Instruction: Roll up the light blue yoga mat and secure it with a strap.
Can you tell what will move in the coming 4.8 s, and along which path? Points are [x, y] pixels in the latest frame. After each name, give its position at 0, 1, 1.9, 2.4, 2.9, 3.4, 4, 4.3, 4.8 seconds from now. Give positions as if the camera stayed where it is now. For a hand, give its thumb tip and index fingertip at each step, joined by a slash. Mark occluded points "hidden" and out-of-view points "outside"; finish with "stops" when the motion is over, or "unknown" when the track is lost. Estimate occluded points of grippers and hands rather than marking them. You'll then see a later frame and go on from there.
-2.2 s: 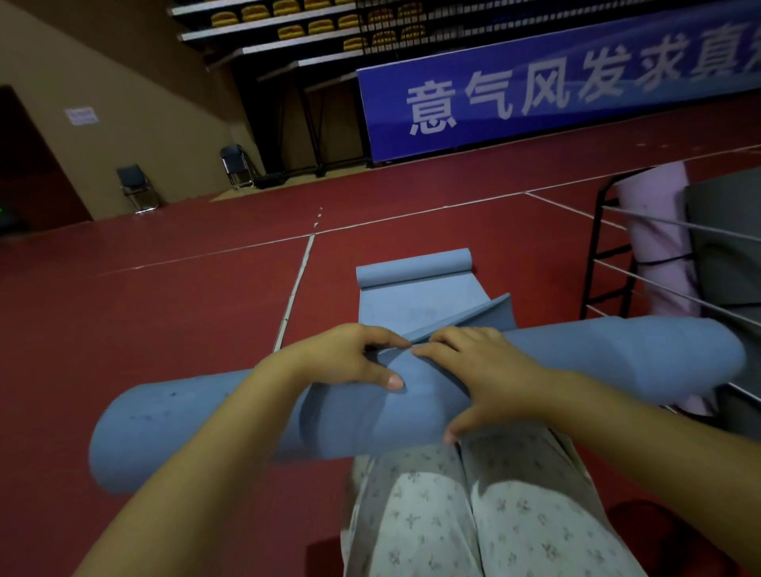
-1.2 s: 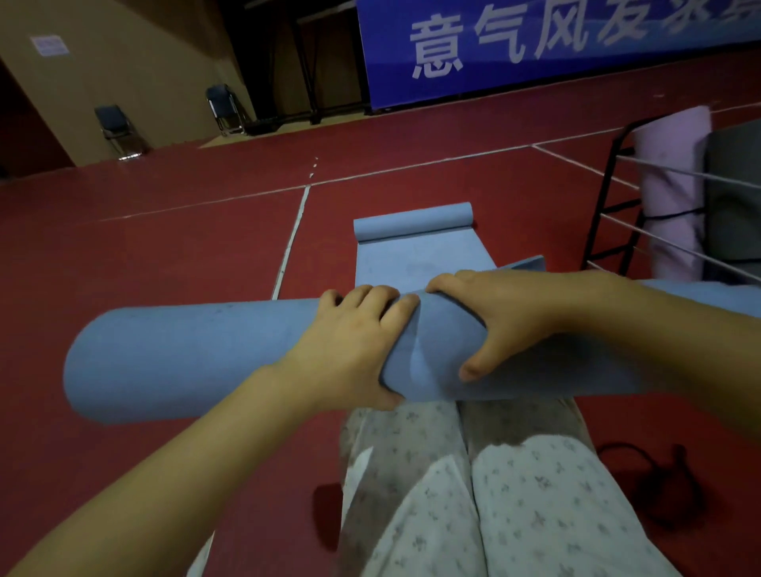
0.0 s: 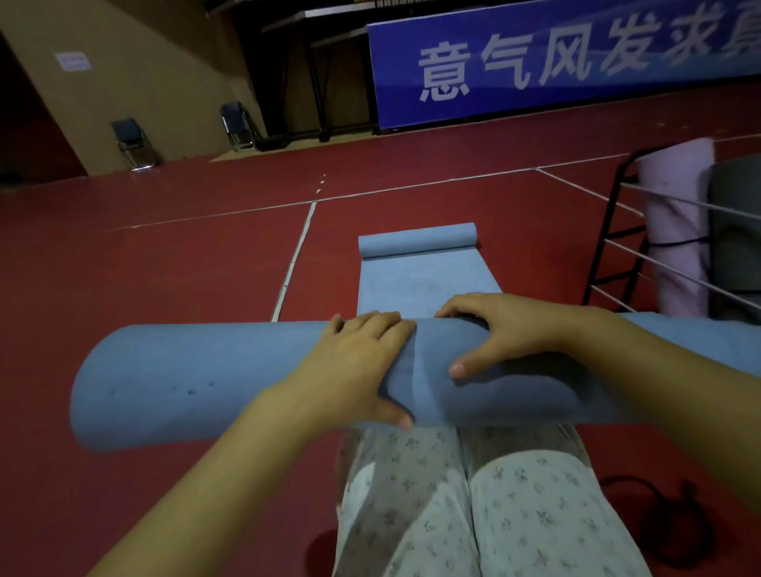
light blue yoga mat: [430, 372] [426, 343] [381, 253] [435, 296] [444, 293] [456, 285] [473, 349] [466, 343] [466, 363]
left hand: [412, 420]/[416, 318] [281, 362]/[294, 369] [315, 229]/[368, 244] [382, 237]/[381, 240] [364, 136]/[413, 185] [394, 105]/[423, 158] [429, 228]/[463, 250] [421, 212]/[432, 188] [426, 226]/[433, 192]
right hand: [447, 373]/[432, 326] [423, 377]/[392, 289] [407, 259]/[420, 196] [510, 171]/[451, 231] [491, 170]/[475, 159] [499, 116]/[485, 123] [516, 226]/[499, 226] [506, 225]/[488, 215] [514, 220]/[496, 228]

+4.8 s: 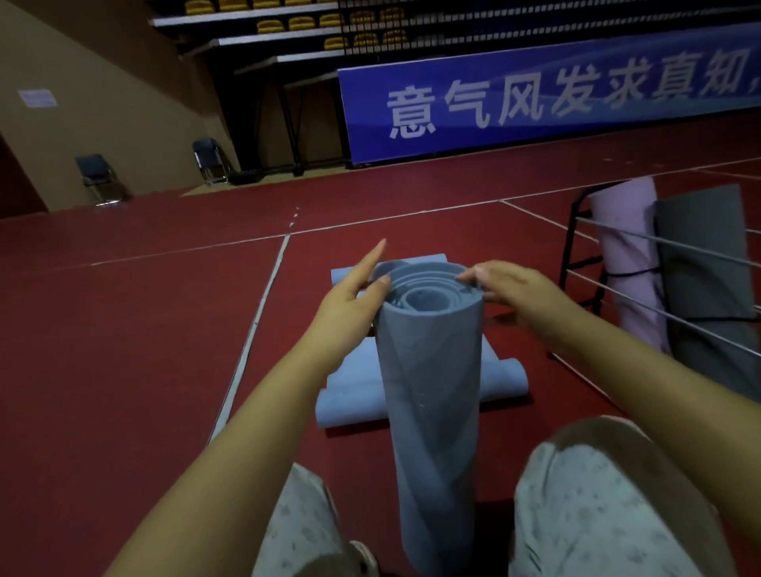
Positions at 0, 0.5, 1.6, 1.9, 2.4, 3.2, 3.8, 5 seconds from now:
light blue yoga mat: [433, 419] [416, 410] [451, 243] [479, 280] [485, 368] [489, 346] [445, 251] [440, 390]
black elastic strap: hidden hidden hidden hidden [624, 568] [525, 377] [507, 215] [440, 310]
left hand: [385, 274]/[390, 239] [386, 272]/[405, 266] [419, 170]/[399, 181] [465, 271]/[451, 254] [490, 433]/[488, 401] [483, 344]/[473, 322] [422, 191]/[413, 187] [428, 293]/[427, 250]
right hand: [473, 265]/[457, 273] [451, 282]/[430, 290] [461, 156]/[448, 146] [494, 273]/[496, 254] [566, 527]/[597, 524] [519, 363]/[521, 369] [492, 173]/[499, 180] [433, 307]/[426, 270]

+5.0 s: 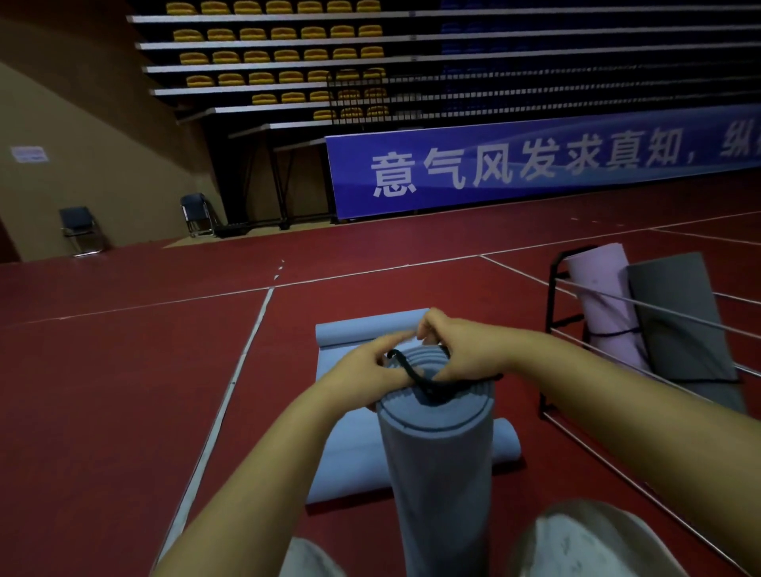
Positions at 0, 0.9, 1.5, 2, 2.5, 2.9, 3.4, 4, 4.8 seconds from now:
light blue yoga mat: [438, 476] [453, 478] [456, 471] [427, 485] [421, 445] [410, 353] [423, 221] outside outside
black elastic strap: [434, 383] [458, 362] [446, 480] [425, 522] [423, 486] [411, 393] [420, 253] outside outside
left hand: [421, 367]/[419, 320] [464, 416]/[447, 416] [400, 506]/[395, 501] [390, 361]/[382, 339] [386, 343]/[378, 331] [394, 304]/[390, 315] [417, 222]/[407, 228] outside outside
right hand: [426, 381]/[418, 341] [431, 344]/[452, 323] [448, 338]/[459, 321] [447, 424]/[448, 444] [447, 398]/[451, 409] [405, 305]/[409, 305] [416, 224]/[427, 223] outside outside

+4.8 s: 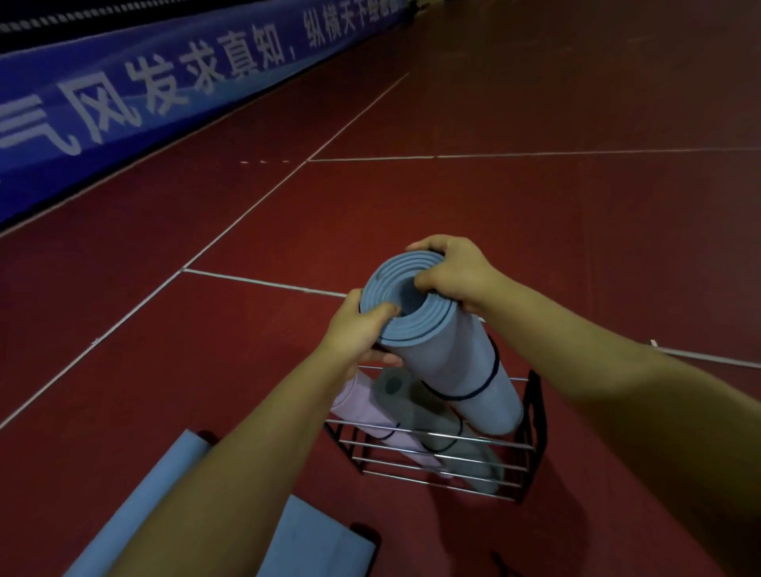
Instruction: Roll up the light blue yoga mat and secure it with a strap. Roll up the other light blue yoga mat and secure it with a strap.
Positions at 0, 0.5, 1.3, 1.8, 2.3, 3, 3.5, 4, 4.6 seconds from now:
light blue yoga mat: [452, 357] [459, 387] [461, 413] [446, 383] stops
light blue yoga mat: [291, 535] [291, 535] [291, 535] [291, 535] [239, 558] [267, 570] outside outside outside
black elastic strap: [466, 394] [474, 399] [461, 421] hidden hidden hidden hidden hidden [479, 508]
left hand: [397, 307]/[389, 298] [416, 337]/[408, 331] [409, 367]/[408, 375] [264, 512]/[250, 515] outside outside outside outside outside
right hand: [416, 283]/[407, 256] [428, 322]/[420, 302] [400, 360]/[390, 335] [299, 476]/[294, 462] outside outside outside outside outside

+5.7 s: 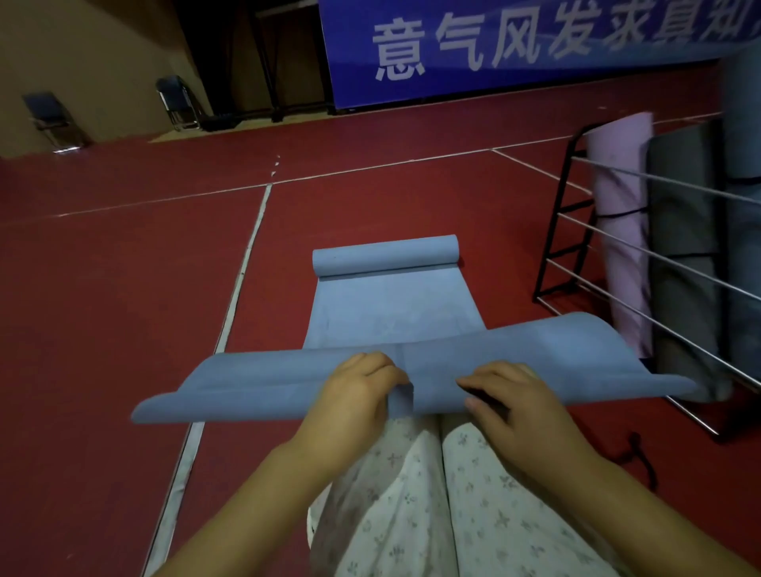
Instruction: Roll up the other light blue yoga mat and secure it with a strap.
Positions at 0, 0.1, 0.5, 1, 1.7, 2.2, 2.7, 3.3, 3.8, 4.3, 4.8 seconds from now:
light blue yoga mat: [398, 327] [401, 327] [398, 335] [400, 344] [399, 340] [398, 333] [396, 330] [395, 325] [399, 318] [396, 317] [395, 313]
left hand: [387, 389]/[405, 387] [407, 399]/[408, 392] [413, 437]/[413, 434] [424, 412]/[407, 393] [424, 436]/[423, 414] [425, 415]/[423, 389] [397, 445]/[392, 408] [393, 375]/[386, 344] [392, 348]/[391, 346] [395, 396]/[386, 385] [390, 354]/[392, 330]
right hand: [470, 399]/[460, 381] [464, 405]/[460, 389] [466, 432]/[466, 433] [467, 413]/[465, 423] [461, 398]/[472, 408] [475, 415]/[476, 402] [474, 394]/[483, 396] [472, 384]/[476, 372] [464, 355]/[473, 364] [479, 363]/[492, 377] [473, 384]/[480, 363]

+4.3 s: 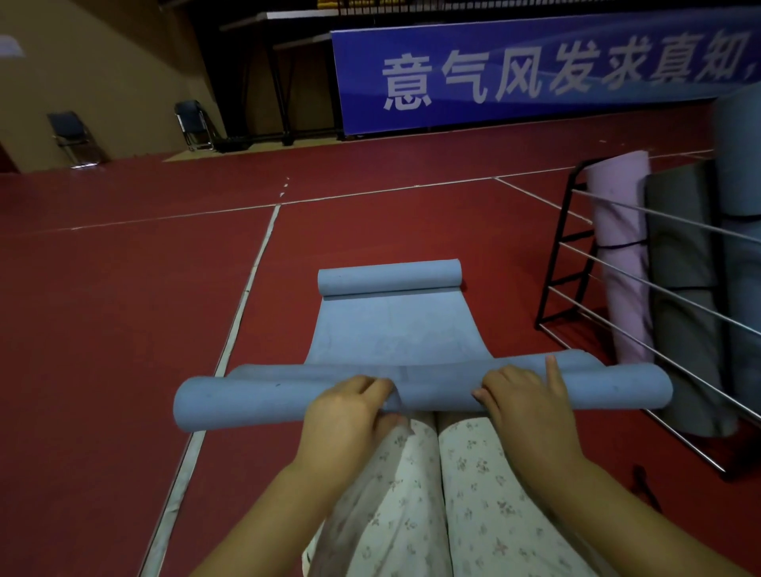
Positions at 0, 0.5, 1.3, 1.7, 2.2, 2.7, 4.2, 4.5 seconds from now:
light blue yoga mat: [401, 341] [399, 337] [411, 325] [413, 333] [409, 326] [406, 327] [417, 391] [414, 392]
left hand: [397, 419]/[389, 408] [393, 377]/[396, 353] [387, 350]/[381, 357] [398, 393]/[386, 350] [389, 354]/[390, 337] [391, 376]/[390, 351] [393, 463]/[411, 425] [422, 517]/[420, 471]
right hand: [480, 389]/[493, 403] [474, 410]/[481, 389] [456, 371]/[469, 354] [458, 375]/[465, 352] [461, 356]/[462, 339] [460, 367]/[459, 341] [490, 464]/[475, 448] [482, 461]/[493, 474]

